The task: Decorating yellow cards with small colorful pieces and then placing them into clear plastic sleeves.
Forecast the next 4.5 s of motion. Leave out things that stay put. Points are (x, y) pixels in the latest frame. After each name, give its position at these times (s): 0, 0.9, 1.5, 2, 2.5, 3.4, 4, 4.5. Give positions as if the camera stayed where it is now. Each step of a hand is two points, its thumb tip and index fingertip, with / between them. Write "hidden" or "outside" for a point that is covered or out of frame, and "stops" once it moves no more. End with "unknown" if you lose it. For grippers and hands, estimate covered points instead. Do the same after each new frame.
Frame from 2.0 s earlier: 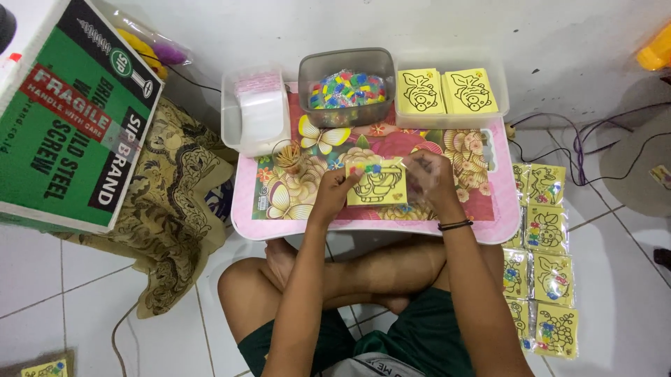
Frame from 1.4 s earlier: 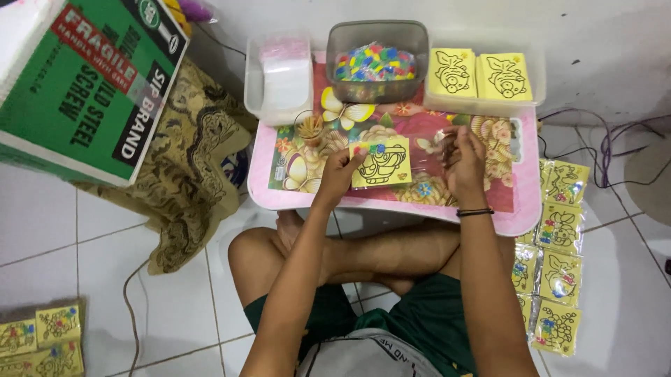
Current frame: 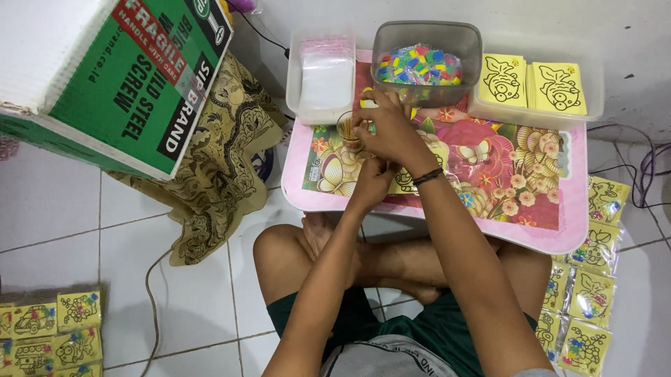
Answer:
thin wooden stick: hidden (362, 117) (431, 127) (486, 135) (484, 145) (494, 144) (496, 145) (501, 149)
right hand: (356, 132)/(355, 129) (366, 116)/(367, 117) (500, 140)/(499, 131) (483, 141)/(485, 138) (482, 148)/(486, 140) (488, 141)/(495, 147) (489, 143)/(493, 146) (490, 154)/(497, 149)

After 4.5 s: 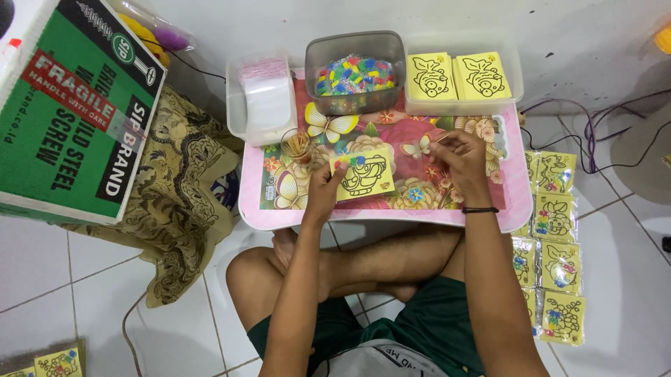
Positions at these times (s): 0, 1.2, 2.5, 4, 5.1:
thin wooden stick: (439, 140) (393, 162) hidden hidden hidden
left hand: (344, 163)/(346, 176) (341, 163)/(344, 174) (334, 165)/(342, 174) (360, 181)/(352, 172) (353, 172)/(344, 163)
right hand: (431, 146)/(436, 141) (383, 177)/(387, 165) (388, 171)/(390, 165) (377, 182)/(392, 178) (383, 167)/(406, 147)

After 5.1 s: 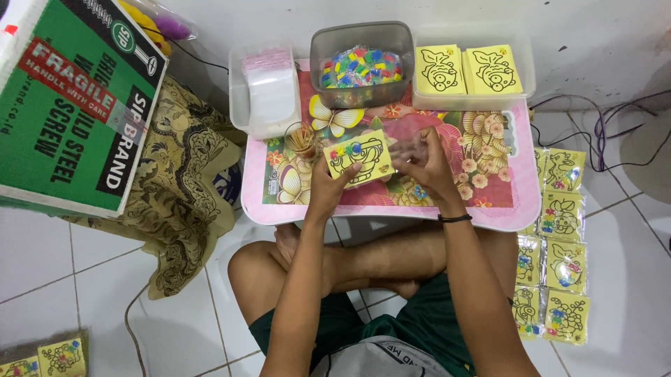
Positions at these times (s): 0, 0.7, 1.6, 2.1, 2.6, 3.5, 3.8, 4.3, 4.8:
yellow car-picture card in clear sleeve with colorful pieces: (360, 160) (386, 180) (384, 178) (385, 167) (377, 164) (374, 172) (375, 173) (376, 169) (380, 168)
left hand: (358, 167)/(349, 157) (360, 167)/(351, 145) (356, 165)/(349, 146) (362, 169)/(351, 140) (365, 178)/(354, 138) (372, 177)/(359, 140) (380, 179)/(361, 142) (374, 173)/(360, 142) (365, 166)/(361, 138)
right hand: (389, 161)/(413, 142) (404, 147)/(423, 123) (399, 156)/(400, 140) (405, 147)/(409, 137) (398, 154)/(404, 140) (392, 164)/(395, 147) (393, 162)/(396, 145) (386, 173)/(392, 129) (397, 159)/(395, 132)

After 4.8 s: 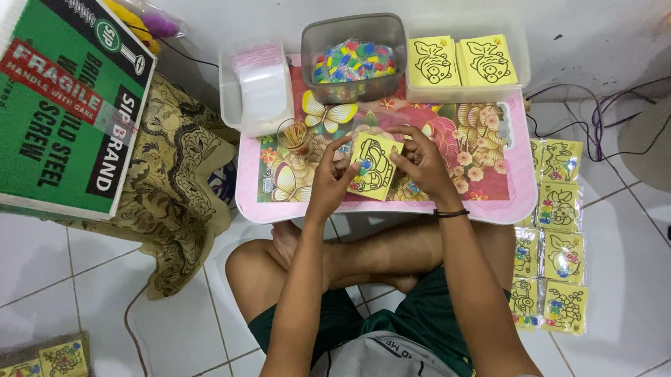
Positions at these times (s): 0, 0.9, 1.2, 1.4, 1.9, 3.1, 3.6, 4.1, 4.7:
yellow car-picture card in clear sleeve with colorful pieces: (373, 165) (372, 177) (374, 175) (379, 179) (378, 180) (379, 168) stops
left hand: (359, 164)/(353, 136) (352, 166)/(353, 138) (352, 163)/(353, 145) (348, 159)/(350, 149) (351, 155)/(354, 155) (359, 162)/(347, 141) (355, 163)/(341, 137) (358, 164)/(343, 138) (362, 169)/(347, 140)
right hand: (390, 156)/(387, 128) (389, 156)/(387, 141) (389, 152)/(389, 140) (391, 150)/(391, 139) (388, 149)/(393, 145) (396, 152)/(399, 134) (386, 166)/(389, 140) (393, 159)/(390, 137) (394, 166)/(394, 137)

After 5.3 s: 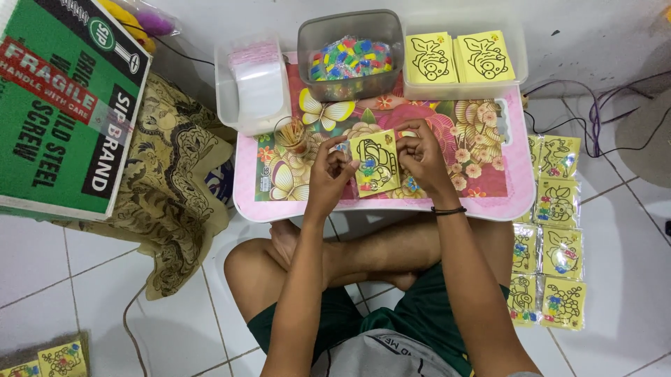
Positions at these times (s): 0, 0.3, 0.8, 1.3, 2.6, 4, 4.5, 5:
yellow car-picture card in clear sleeve with colorful pieces: (375, 162) (375, 162) (375, 162) (373, 158) (371, 163) (417, 151) (549, 164) (587, 208)
left hand: (357, 162)/(346, 138) (356, 161)/(344, 137) (355, 161)/(345, 138) (352, 158)/(342, 139) (351, 158)/(355, 167) (355, 158)/(363, 166) (351, 156)/(358, 163) (346, 157)/(353, 164)
right hand: (403, 160)/(398, 130) (395, 161)/(394, 129) (397, 156)/(395, 129) (393, 150)/(394, 137) (391, 158)/(387, 139) (436, 141)/(430, 132) (565, 163)/(564, 149) (601, 219)/(608, 197)

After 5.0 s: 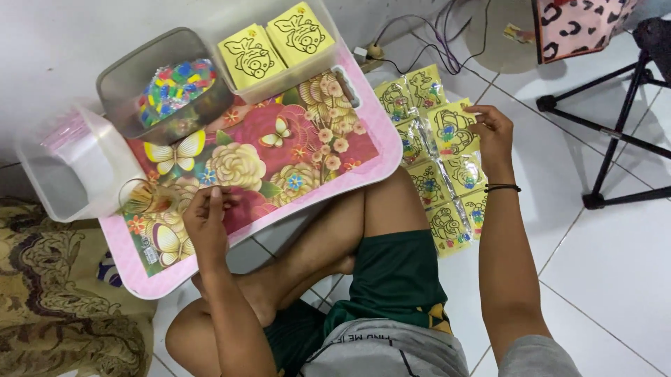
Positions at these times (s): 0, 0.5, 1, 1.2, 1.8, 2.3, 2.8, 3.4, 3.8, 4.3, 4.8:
yellow car-picture card in clear sleeve with colorful pieces: (453, 128) (423, 146) (405, 139) (401, 137) (411, 144) stops
empty clear plastic sleeve: hidden hidden hidden hidden hidden hidden (76, 158) (71, 157) (16, 151) (202, 191) (220, 174)
left hand: (216, 188)/(228, 191) (215, 189)/(227, 191) (213, 189)/(225, 191) (212, 188)/(224, 190) (218, 185)/(231, 187) (225, 191)/(232, 187) (230, 192)/(231, 187) (236, 198)/(241, 191) (210, 188)/(219, 183) (174, 195)/(210, 180) (212, 185)/(216, 177)
right hand: (469, 130)/(466, 109) (431, 144)/(434, 127) (418, 142)/(421, 129) (409, 148)/(406, 137) (423, 101)/(426, 82) (226, 98)/(206, 71) (115, 166)/(119, 173) (113, 165)/(115, 162) (64, 149)/(69, 151) (218, 178)/(229, 176) (233, 158)/(233, 142)

